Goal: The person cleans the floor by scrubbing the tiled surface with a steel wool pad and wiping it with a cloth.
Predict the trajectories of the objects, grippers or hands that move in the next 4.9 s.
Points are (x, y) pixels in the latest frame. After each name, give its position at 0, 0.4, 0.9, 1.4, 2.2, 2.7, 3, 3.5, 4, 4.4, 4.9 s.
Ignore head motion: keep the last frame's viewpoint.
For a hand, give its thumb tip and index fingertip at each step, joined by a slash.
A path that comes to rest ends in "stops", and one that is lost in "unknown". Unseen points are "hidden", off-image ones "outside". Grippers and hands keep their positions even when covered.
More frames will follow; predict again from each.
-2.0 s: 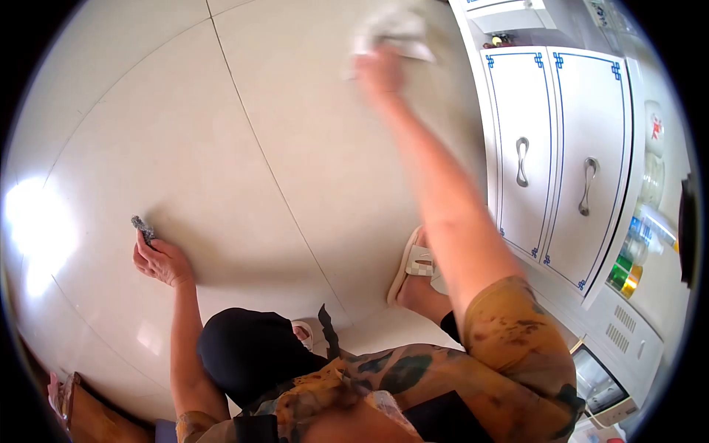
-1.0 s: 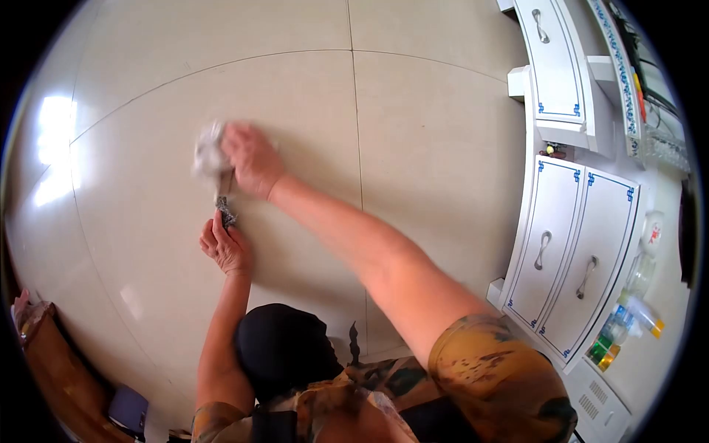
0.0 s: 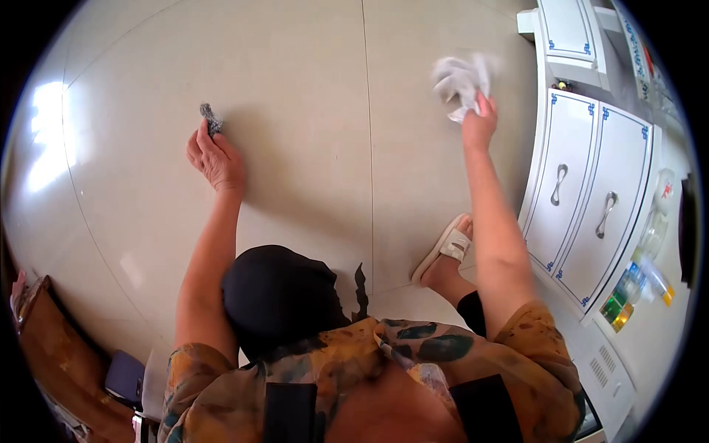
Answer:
white cleaning cloth: (463, 83) (253, 238) (339, 203) (233, 226) (516, 132) (362, 54) (335, 34) outside outside outside outside
gray steel wool pad: (211, 120) (211, 115) (212, 165) (158, 299) stops
left hand: (218, 136)/(205, 121) (221, 135)/(209, 121) (209, 192)/(197, 182) (175, 275)/(155, 272) (182, 251)/(158, 249) (175, 258)/(169, 248) (145, 259)/(146, 249) (260, 331)/(271, 321) (176, 334)/(190, 325) (142, 280)/(159, 276) (92, 244)/(110, 247)
right hand: (460, 106)/(463, 95) (288, 241)/(275, 244) (326, 234)/(331, 230) (273, 237)/(241, 213) (549, 143)/(536, 101) (368, 38)/(362, 24) (345, 33)/(346, 16) outside outside outside unknown

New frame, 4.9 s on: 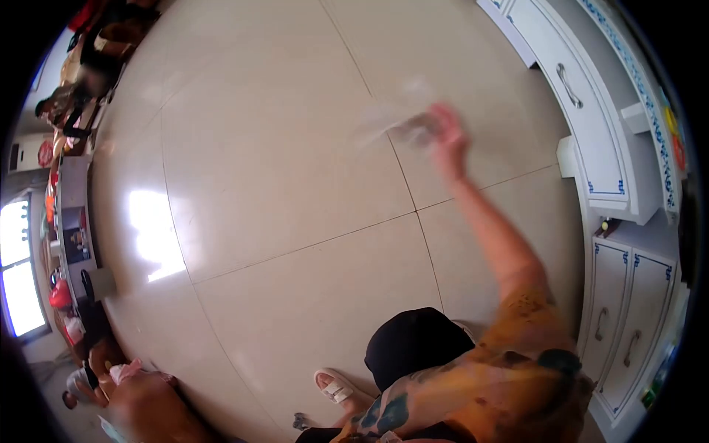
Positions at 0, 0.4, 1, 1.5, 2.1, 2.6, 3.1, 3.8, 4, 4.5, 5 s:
white cleaning cloth: (410, 124) (374, 105) (540, 126) (250, 181) (531, 114) (374, 248) (410, 91) (536, 112) (472, 183) (375, 282) (374, 290)
left hand: (263, 400)/(275, 401) (255, 409)/(267, 413) (354, 262)/(316, 237) (353, 254)/(316, 236) (355, 262)/(315, 234) (262, 329)/(260, 319) (272, 436)/(278, 436) (250, 405)/(255, 402) (250, 393)/(251, 388) (244, 414)/(245, 410) (297, 417)/(301, 430)
right hand: (424, 128)/(426, 110) (380, 136)/(377, 124) (537, 122)/(547, 113) (257, 187)/(257, 186) (520, 124)/(520, 115) (392, 228)/(383, 226) (415, 117)/(417, 113) (533, 139)/(529, 124) (483, 212)/(483, 203) (401, 305)/(378, 298) (436, 263)/(434, 255)

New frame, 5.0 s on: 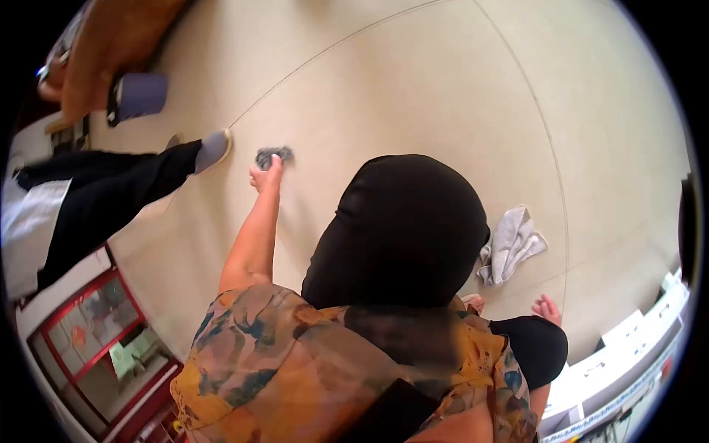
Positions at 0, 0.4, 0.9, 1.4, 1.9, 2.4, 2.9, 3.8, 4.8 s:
gray steel wool pad: (273, 157) (398, 64) (570, 297) (566, 335) (577, 347) (568, 331) (578, 344) (570, 342) (575, 352)
left hand: (278, 159)/(250, 169) (414, 72)/(415, 57) (571, 317)/(589, 312) (521, 266)/(544, 246) (526, 269)/(543, 244) (523, 266)/(542, 244) (525, 267)/(542, 247) (527, 263)/(540, 245) (531, 262)/(544, 250)
right hand: (542, 303)/(541, 295) (515, 342)/(512, 330) (581, 315)/(582, 307) (566, 344)/(573, 349) (580, 348)/(579, 348) (575, 341)/(575, 341) (580, 348)/(579, 348) (574, 350)/(574, 348) (571, 353)/(571, 352)

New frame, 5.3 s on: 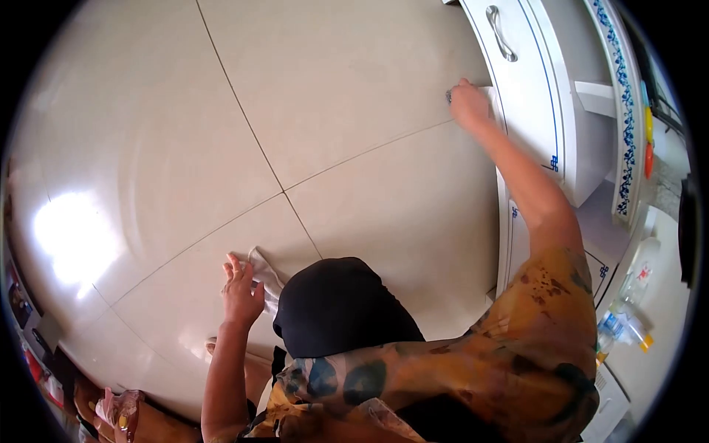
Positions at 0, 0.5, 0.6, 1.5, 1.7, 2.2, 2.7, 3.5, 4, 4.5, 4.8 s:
white cleaning cloth: (266, 278) (266, 278) (266, 278) (266, 278) (266, 278) (194, 273) (450, 131) (377, 35) (387, 149) (177, 101) (232, 261)
gray steel wool pad: (452, 96) (452, 69) (435, 82) (356, 76) (406, 120) (305, 200) (305, 200) (303, 195) (213, 260) (204, 418) (189, 415)
left hand: (259, 286)/(249, 263) (259, 287)/(249, 264) (258, 288)/(248, 266) (248, 304)/(233, 279) (264, 315)/(236, 294) (222, 301)/(219, 290) (272, 266)/(267, 240) (292, 229)/(310, 207) (213, 288)/(218, 279) (211, 430)/(202, 422) (195, 422)/(187, 413)
right hand: (460, 89)/(462, 90) (456, 75)/(452, 69) (448, 82)/(443, 76) (361, 79)/(359, 76) (406, 117)/(407, 116) (288, 286)/(271, 246) (419, 148)/(443, 129) (349, 53)/(360, 29) (369, 179)/(378, 147) (184, 148)/(174, 134) (253, 254)/(242, 268)

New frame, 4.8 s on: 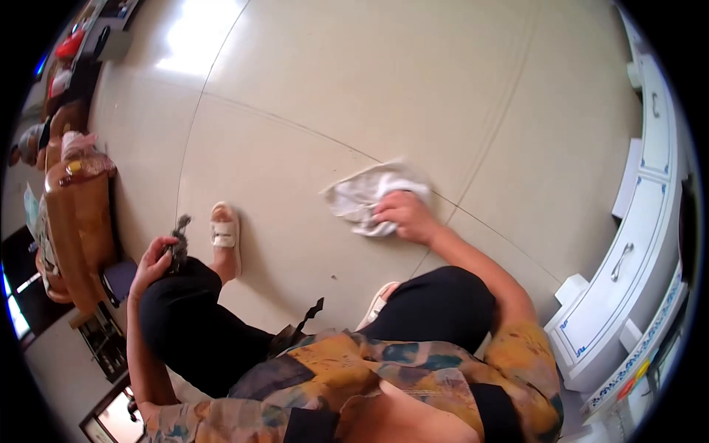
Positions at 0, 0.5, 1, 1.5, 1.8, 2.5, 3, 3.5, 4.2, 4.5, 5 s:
white cleaning cloth: (374, 197) (359, 77) (426, 99) (234, 45) (268, 105) (273, 140) (274, 138) (269, 135) (272, 138) (274, 166) (285, 196)
gray steel wool pad: (177, 246) (142, 194) (173, 94) (185, 87) (185, 85) (181, 92) (229, 33) (254, 20) (244, 29) (261, 55) (256, 34)
left hand: (170, 255)/(174, 241) (140, 204)/(146, 190) (186, 98)/(177, 94) (197, 95)/(189, 87) (196, 95)/(189, 86) (197, 97)/(190, 89) (237, 45)/(237, 38) (261, 37)/(262, 32) (250, 42)/(253, 37) (255, 67)/(260, 63) (256, 52)/(261, 45)
right hand: (402, 214)/(386, 213) (334, 91)/(336, 82) (392, 112)/(403, 100) (227, 69)/(226, 69) (261, 90)/(257, 88) (272, 137)/(269, 115) (272, 130)/(277, 115) (266, 123)/(277, 121) (268, 126)/(277, 121) (274, 160)/(282, 146) (279, 203)/(290, 187)

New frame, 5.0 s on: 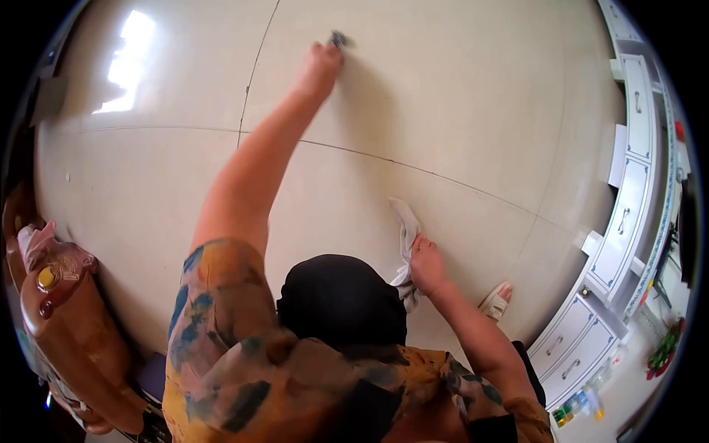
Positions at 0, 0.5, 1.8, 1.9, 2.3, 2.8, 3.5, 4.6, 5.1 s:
gray steel wool pad: (337, 43) (300, 59) (320, 121) (315, 84) (363, 103) (406, 137) (279, 32) (253, 60) (303, 79)
left hand: (337, 70)/(343, 59) (309, 88)/(310, 80) (316, 142)/(325, 126) (313, 107)/(318, 94) (354, 118)/(360, 107) (388, 141)/(400, 138) (294, 46)/(293, 38) (267, 71)/(270, 63) (313, 99)/(317, 91)

